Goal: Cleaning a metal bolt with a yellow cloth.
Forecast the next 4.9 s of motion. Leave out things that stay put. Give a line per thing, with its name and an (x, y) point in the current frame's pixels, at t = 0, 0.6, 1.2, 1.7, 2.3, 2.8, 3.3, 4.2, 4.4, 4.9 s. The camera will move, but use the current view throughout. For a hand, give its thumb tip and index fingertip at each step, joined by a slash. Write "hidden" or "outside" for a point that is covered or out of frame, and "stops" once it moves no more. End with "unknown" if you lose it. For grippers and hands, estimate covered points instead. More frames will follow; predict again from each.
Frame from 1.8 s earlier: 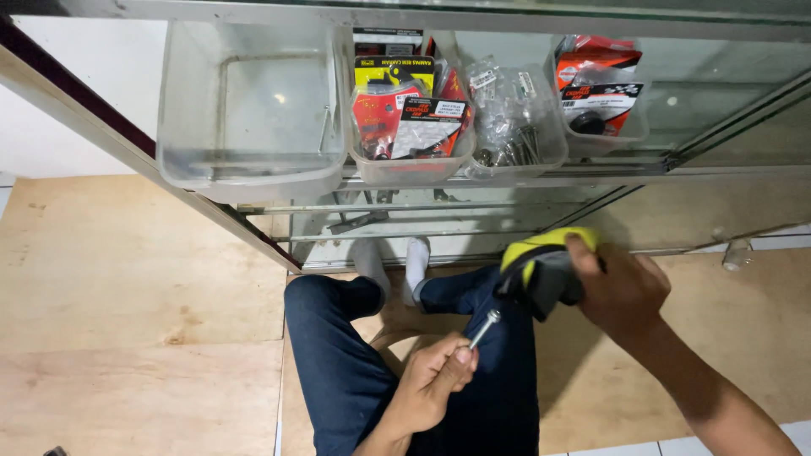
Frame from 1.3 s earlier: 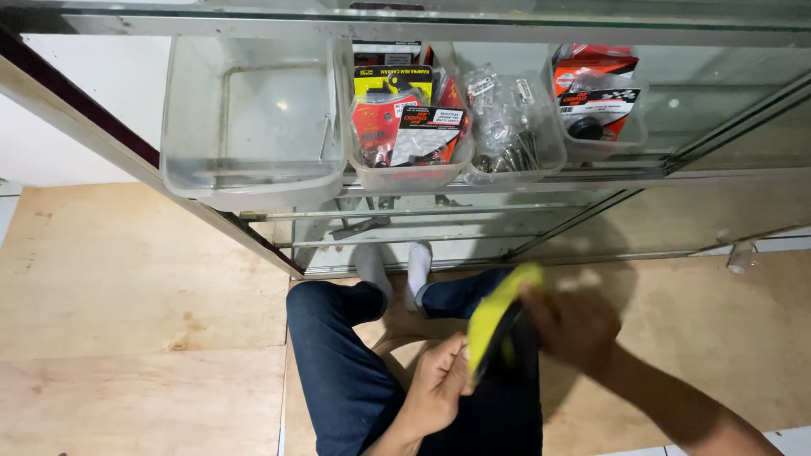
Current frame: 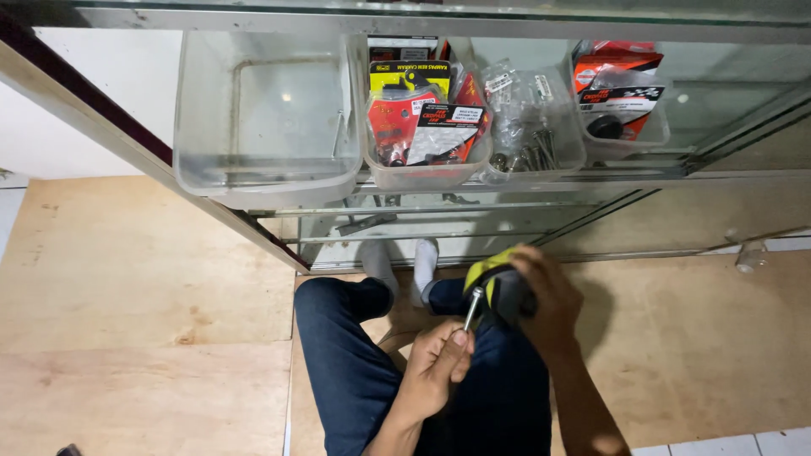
silver metal bolt: (473, 308) (462, 296) (461, 295) (480, 319) (482, 289) (485, 292) (474, 301) (496, 320) (504, 301) (526, 295)
yellow and dark grey cloth: (502, 286) (516, 287) (520, 306) (514, 297) (486, 332) (471, 358) (504, 345) (529, 319) (551, 344) (574, 314)
left hand: (461, 332)/(469, 350) (456, 321)/(464, 338) (458, 321)/(466, 336) (469, 341)/(475, 344) (471, 344)/(475, 334) (477, 333)/(474, 332) (473, 327)/(477, 338) (486, 341)/(492, 351) (500, 325)/(503, 339) (519, 319)/(520, 333)
right hand: (511, 285)/(513, 264) (516, 278)/(527, 259) (516, 291)/(529, 272) (514, 287)/(528, 270) (489, 313)/(498, 297) (483, 343)/(487, 327) (511, 316)/(518, 304) (537, 302)/(546, 286) (562, 315)/(567, 300) (573, 300)/(596, 280)

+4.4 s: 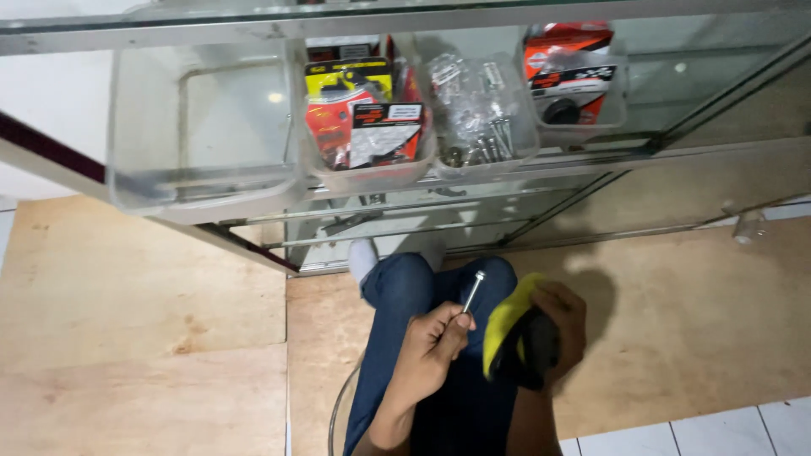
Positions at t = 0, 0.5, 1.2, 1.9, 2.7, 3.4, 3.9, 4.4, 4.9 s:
silver metal bolt: (473, 293) (498, 285) (507, 298) (502, 297) (527, 307) (515, 330) (519, 320) (523, 310) (523, 312)
yellow and dark grey cloth: (520, 334) (541, 304) (559, 305) (556, 334) (530, 351) (538, 331) (532, 346) (524, 353) (519, 353)
left hand: (468, 318)/(473, 332) (491, 310)/(492, 324) (496, 319)/(499, 334) (497, 328)/(503, 326) (500, 342)/(499, 352) (499, 348)/(497, 358) (503, 353)/(494, 355) (497, 348)/(504, 339) (503, 343)/(507, 341)
right hand: (530, 305)/(536, 289) (541, 289)/(565, 267) (559, 289)/(578, 274) (563, 316)/(575, 296) (541, 330)/(550, 314) (552, 311)/(558, 297) (546, 319)/(555, 308) (534, 328)/(542, 319) (533, 334)/(542, 322)

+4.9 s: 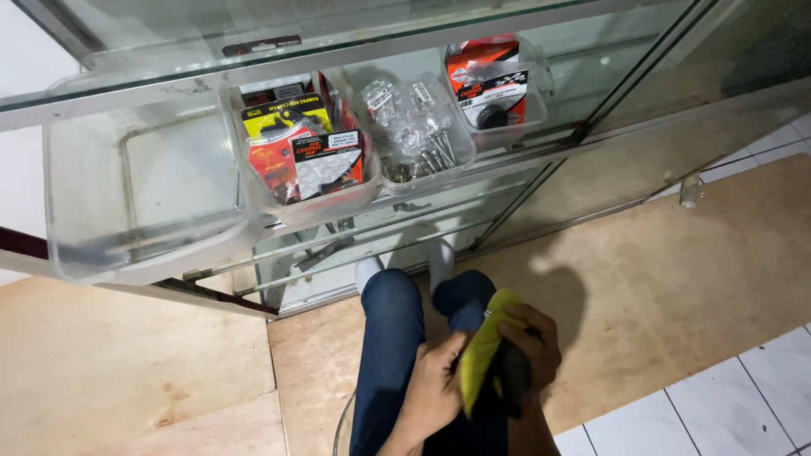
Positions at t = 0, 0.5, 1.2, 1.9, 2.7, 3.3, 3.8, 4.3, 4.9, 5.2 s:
silver metal bolt: (487, 314) (485, 323) (489, 314) (483, 332) (473, 320) (476, 322) (470, 324) (476, 330) (480, 338) (481, 337)
yellow and dark grey cloth: (490, 355) (503, 364) (495, 354) (507, 321) (506, 358) (495, 363) (516, 348) (516, 333) (510, 348) (512, 349)
left hand: (473, 348)/(477, 345) (476, 342)/(474, 339) (475, 353)/(476, 345) (475, 348)/(477, 348) (466, 341)/(470, 341) (466, 340)/(470, 342) (467, 351)/(470, 347) (468, 349)/(471, 360) stops
right hand: (500, 333)/(506, 320) (514, 332)/(516, 321) (503, 332)/(509, 320) (507, 304)/(516, 284) (514, 330)/(517, 312) (494, 333)/(500, 316) (520, 314)/(524, 298) (521, 319)/(526, 292) (506, 324)/(518, 305) (506, 323)/(518, 305)

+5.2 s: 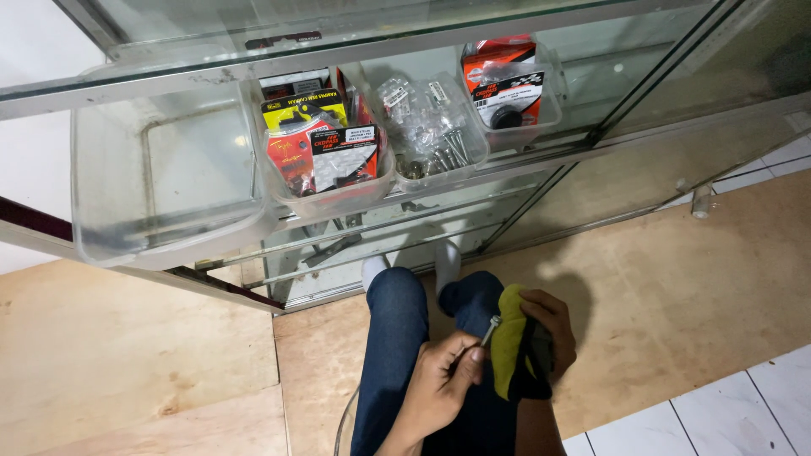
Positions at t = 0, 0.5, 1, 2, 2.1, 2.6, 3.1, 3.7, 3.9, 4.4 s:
silver metal bolt: (489, 332) (490, 332) (490, 331) (485, 327) (493, 323) (488, 313) (484, 319) (489, 332) (489, 312) (488, 310)
yellow and dark grey cloth: (520, 345) (513, 350) (512, 350) (526, 343) (500, 360) (496, 364) (511, 376) (524, 335) (492, 366) (495, 361)
left hand: (481, 348)/(482, 359) (481, 349)/(483, 357) (481, 350)/(485, 357) (477, 343)/(478, 341) (477, 345)/(478, 342) (476, 345)/(480, 341) (476, 344)/(480, 342) (478, 352)/(481, 353) (478, 345)/(483, 344) (476, 341)/(481, 340)
right hand: (514, 319)/(526, 301) (513, 324)/(517, 311) (516, 323)/(518, 310) (525, 328)/(533, 303) (515, 336)/(519, 320) (502, 347)/(506, 330) (516, 344)/(519, 335) (520, 315)/(532, 297) (511, 339)/(517, 323) (502, 344)/(505, 328)

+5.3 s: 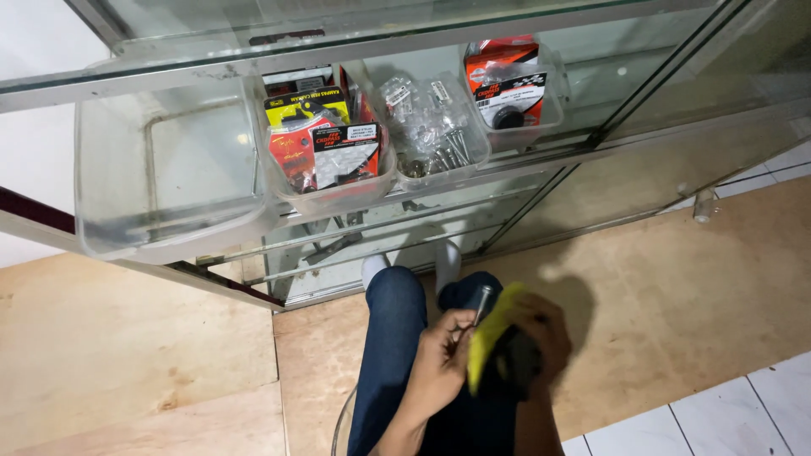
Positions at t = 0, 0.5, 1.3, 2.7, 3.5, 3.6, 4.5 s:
silver metal bolt: (482, 304) (489, 302) (501, 347) (498, 320) (486, 328) (485, 329) (474, 323)
yellow and dark grey cloth: (502, 346) (492, 355) (543, 317) (506, 362) (530, 345) (503, 368) (518, 347)
left hand: (475, 332)/(482, 326) (483, 337)/(481, 345) (483, 362)/(486, 372) (482, 349)/(485, 355) (479, 347)/(479, 363) (477, 343)/(474, 361) (472, 339)/(472, 355)
right hand: (516, 323)/(519, 306) (510, 333)/(512, 319) (545, 300)/(551, 283) (513, 338)/(520, 324) (537, 327)/(544, 307) (517, 348)/(521, 329) (519, 326)/(523, 307)

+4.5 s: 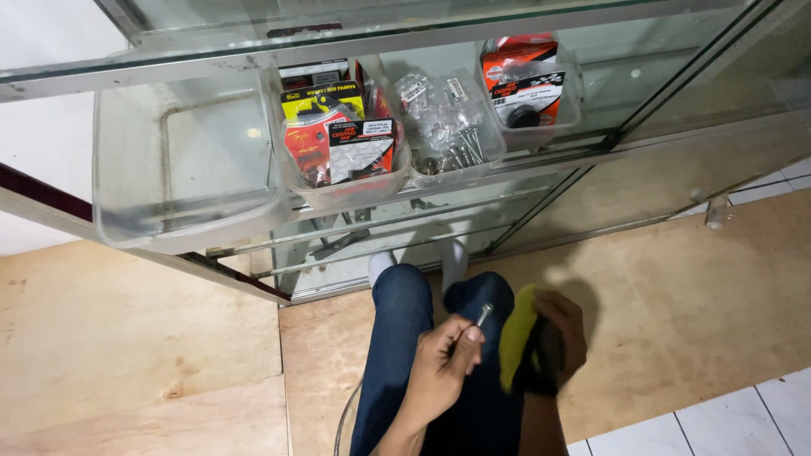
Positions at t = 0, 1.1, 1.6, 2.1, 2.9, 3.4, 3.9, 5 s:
silver metal bolt: (483, 317) (455, 303) (472, 309) (481, 320) (492, 307) (480, 305) (491, 315) (505, 330)
yellow and dark grey cloth: (527, 342) (488, 361) (501, 361) (537, 391) (497, 367) (508, 352) (538, 325) (517, 311)
left hand: (481, 333)/(480, 349) (459, 316)/(460, 317) (475, 331)/(474, 330) (478, 333)/(480, 324) (479, 330)/(486, 328) (478, 326)/(487, 333) (486, 337)/(488, 350) (492, 349)/(492, 358)
right hand: (528, 321)/(534, 302) (487, 376)/(490, 349) (490, 379)/(495, 341) (508, 363)/(503, 340) (505, 349)/(510, 335) (512, 327)/(523, 312) (545, 304)/(553, 289) (516, 297)/(526, 279)

